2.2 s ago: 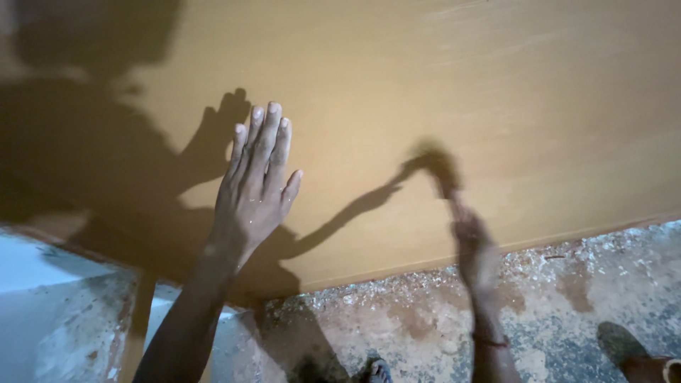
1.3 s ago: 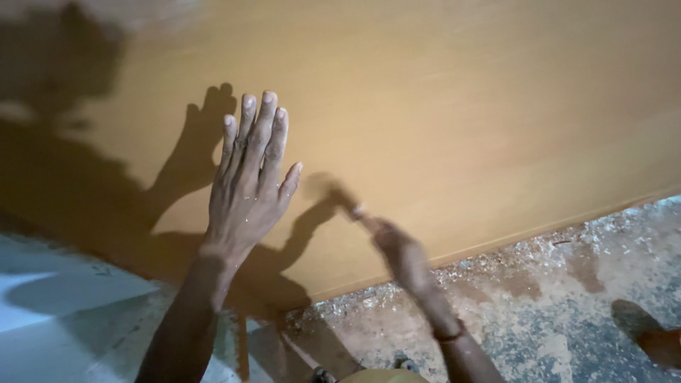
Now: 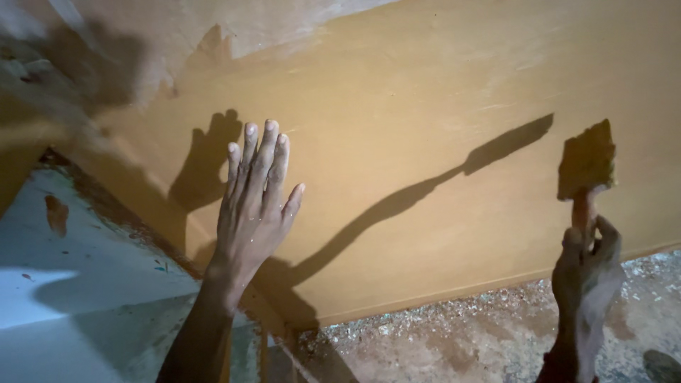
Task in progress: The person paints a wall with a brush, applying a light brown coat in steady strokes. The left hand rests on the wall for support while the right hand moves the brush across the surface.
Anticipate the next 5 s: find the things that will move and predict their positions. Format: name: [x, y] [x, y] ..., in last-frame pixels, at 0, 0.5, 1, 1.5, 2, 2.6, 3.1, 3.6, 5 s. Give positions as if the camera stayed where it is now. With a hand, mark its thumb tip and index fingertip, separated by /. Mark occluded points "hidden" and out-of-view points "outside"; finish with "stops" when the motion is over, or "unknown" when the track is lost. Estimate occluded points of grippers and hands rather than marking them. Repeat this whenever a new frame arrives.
flat paintbrush with orange handle: [585, 188] [312, 217] [570, 142] [237, 204] [480, 155] [238, 236] [280, 238] [332, 233] [272, 289]
left hand: [301, 187]/[281, 137] [252, 184]/[255, 137] [255, 184]/[231, 134] [205, 203]/[191, 167] [174, 211]/[150, 162] [157, 244]/[136, 197] [162, 249]/[144, 201] [166, 247]/[146, 195] [204, 231]/[198, 182]
right hand: [575, 231]/[598, 224] [358, 246]/[352, 226] [571, 192]/[594, 186] [296, 251]/[295, 222] [489, 210]/[508, 205] [280, 285]/[285, 260] [310, 282]/[315, 261] [333, 287]/[342, 268] [290, 326]/[292, 298]

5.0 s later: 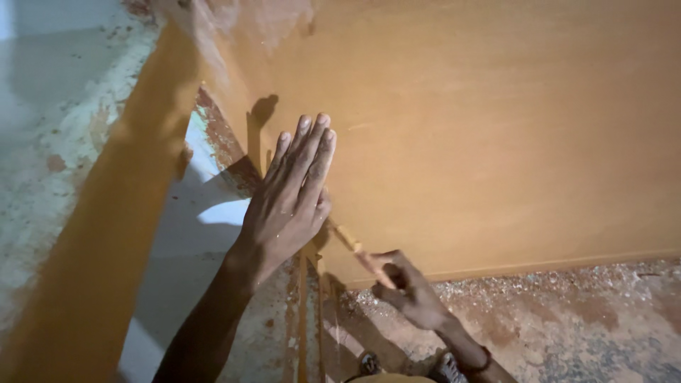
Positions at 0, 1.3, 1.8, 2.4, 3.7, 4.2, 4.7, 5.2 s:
flat paintbrush with orange handle: [355, 249] [451, 193] [435, 195] [628, 163] [508, 163] outside [471, 193] [677, 174]
left hand: [315, 185]/[327, 132] [339, 168]/[333, 106] [370, 152]/[371, 88] [368, 146]/[367, 78] [430, 141]/[472, 80] [430, 153]/[458, 93] [469, 150]/[514, 89] [481, 162]/[509, 103]
right hand: [374, 286]/[375, 260] [460, 234]/[465, 217] [433, 245]/[442, 219] [581, 212]/[620, 196] [539, 209]/[529, 190] outside [506, 230]/[503, 212] [658, 213]/[678, 203]

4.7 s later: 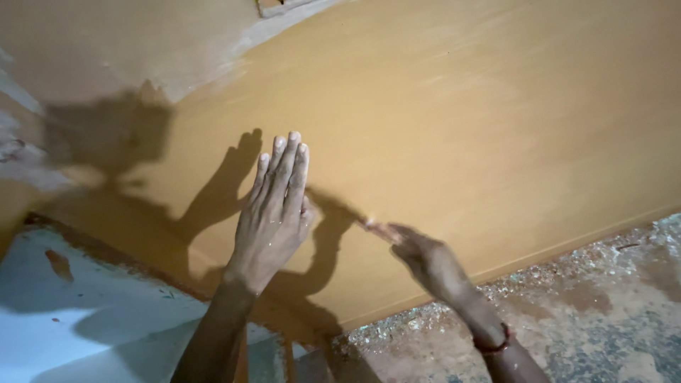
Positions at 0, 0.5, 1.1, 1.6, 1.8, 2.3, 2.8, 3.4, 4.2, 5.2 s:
flat paintbrush with orange handle: [365, 222] [532, 164] [508, 179] [444, 206] [447, 188] [528, 177] [566, 163] [454, 195] [497, 157] [568, 89]
left hand: [298, 198]/[297, 148] [317, 204]/[308, 156] [370, 192]/[367, 137] [391, 171]/[395, 113] [411, 152]/[423, 93] [418, 133]/[425, 68] [428, 89]/[445, 9] [473, 36]/outside outside outside
right hand: [401, 249]/[398, 233] [528, 202]/[544, 189] [520, 213]/[523, 201] [472, 233]/[468, 217] [480, 218]/[473, 199] [560, 209]/[543, 188] [583, 191]/[574, 189] [510, 211]/[491, 197] [560, 179]/[544, 153] [633, 120]/[621, 101]

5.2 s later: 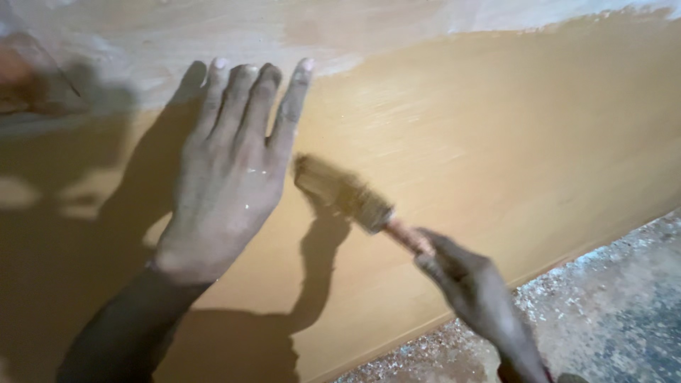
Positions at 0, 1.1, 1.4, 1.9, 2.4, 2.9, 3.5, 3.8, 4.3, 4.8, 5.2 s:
flat paintbrush with orange handle: [378, 216] [608, 153] [487, 177] [594, 150] [439, 250] [616, 169] [606, 170] [580, 162] [636, 124] [559, 156] [594, 142]
left hand: [273, 132]/[295, 62] [316, 154]/[321, 94] [349, 130]/[368, 75] [400, 118]/[416, 51] [482, 106]/[529, 38] [452, 115]/[483, 43] [475, 109]/[517, 33] [479, 109]/[526, 34] [497, 98]/[535, 28] [494, 78]/[528, 32] [519, 86]/[544, 39]
right hand: [427, 259]/[423, 232] [603, 199]/[620, 193] [514, 226]/[519, 206] [601, 194]/[608, 183] [487, 272]/[475, 253] [608, 206]/[623, 201] [617, 206]/[623, 199] [593, 197]/[598, 186] [651, 162]/[663, 154] [591, 196]/[590, 176] [615, 180]/[623, 167]

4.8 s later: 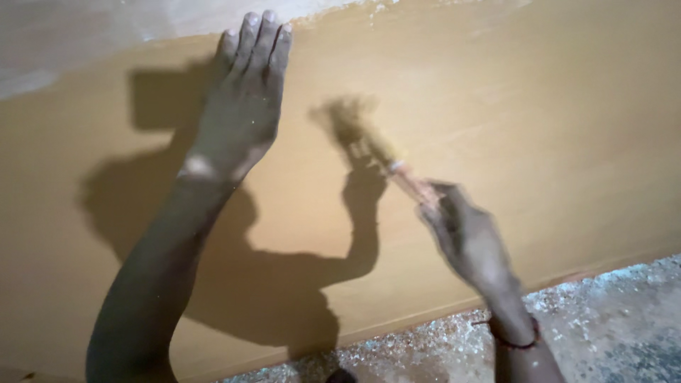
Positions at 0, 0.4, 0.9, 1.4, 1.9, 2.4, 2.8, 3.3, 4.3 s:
flat paintbrush with orange handle: [393, 165] [462, 147] [440, 193] [577, 170] [465, 211] outside [508, 179] outside outside
left hand: [272, 79]/[282, 27] [301, 88]/[303, 34] [315, 81]/[304, 26] [361, 85]/[363, 23] [435, 61]/outside [456, 52]/outside [480, 78]/outside [478, 96]/[489, 6] [547, 170]/[534, 99]
right hand: [422, 213]/[431, 189] [480, 195]/[495, 180] [465, 232]/[474, 214] [575, 208]/[595, 202] [504, 241]/[505, 227] [672, 178]/outside [559, 206]/[553, 193] outside outside

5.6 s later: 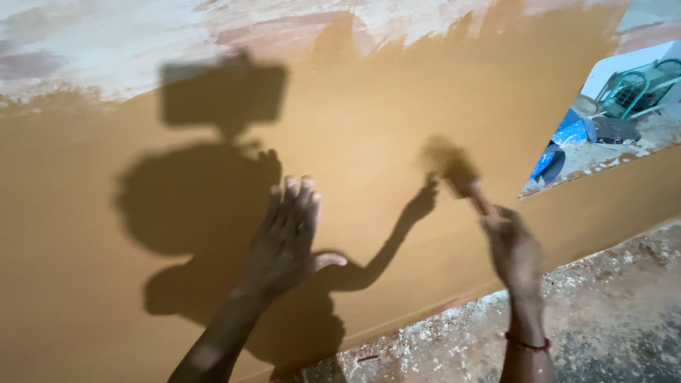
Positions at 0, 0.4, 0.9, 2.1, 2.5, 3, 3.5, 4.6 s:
flat paintbrush with orange handle: [468, 186] [505, 160] [537, 149] [590, 149] [433, 226] [575, 176] [440, 237] [466, 226]
left hand: [344, 268]/[312, 195] [361, 261]/[335, 188] [366, 259]/[342, 186] [383, 243]/[368, 172] [392, 239]/[379, 168] [374, 245]/[353, 178] [389, 234]/[372, 168] [363, 244]/[342, 179]
right hand: [485, 219]/[497, 211] [513, 196]/[531, 185] [546, 184]/[563, 177] [577, 181]/[594, 177] [477, 247]/[476, 230] [561, 203]/[581, 202] [478, 257]/[475, 242] [481, 257]/[485, 246]

